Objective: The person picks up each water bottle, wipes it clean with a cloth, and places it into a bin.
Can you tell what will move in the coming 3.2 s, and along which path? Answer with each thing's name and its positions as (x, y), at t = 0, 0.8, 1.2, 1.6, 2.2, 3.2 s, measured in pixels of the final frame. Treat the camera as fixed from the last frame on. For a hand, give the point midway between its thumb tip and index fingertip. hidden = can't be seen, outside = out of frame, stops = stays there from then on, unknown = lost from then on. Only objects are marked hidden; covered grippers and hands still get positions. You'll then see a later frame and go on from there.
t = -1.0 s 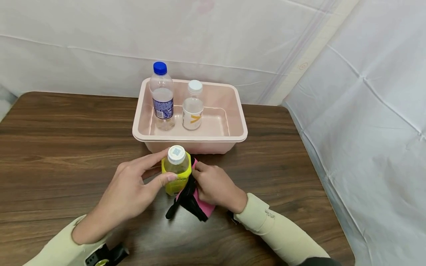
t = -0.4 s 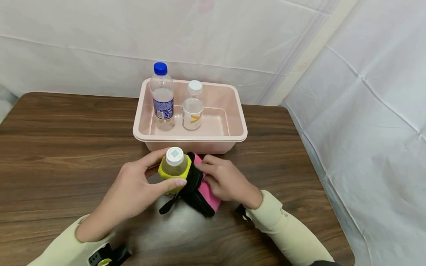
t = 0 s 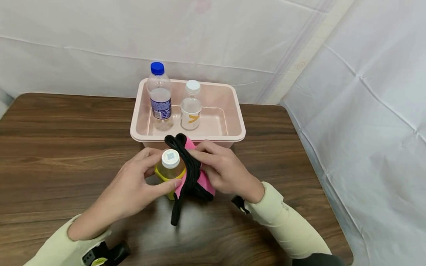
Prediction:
pink and black cloth: (194, 174) (204, 193) (211, 175) (211, 179) stops
right hand: (187, 158) (197, 187) (206, 172) (195, 183) (207, 160) (234, 128)

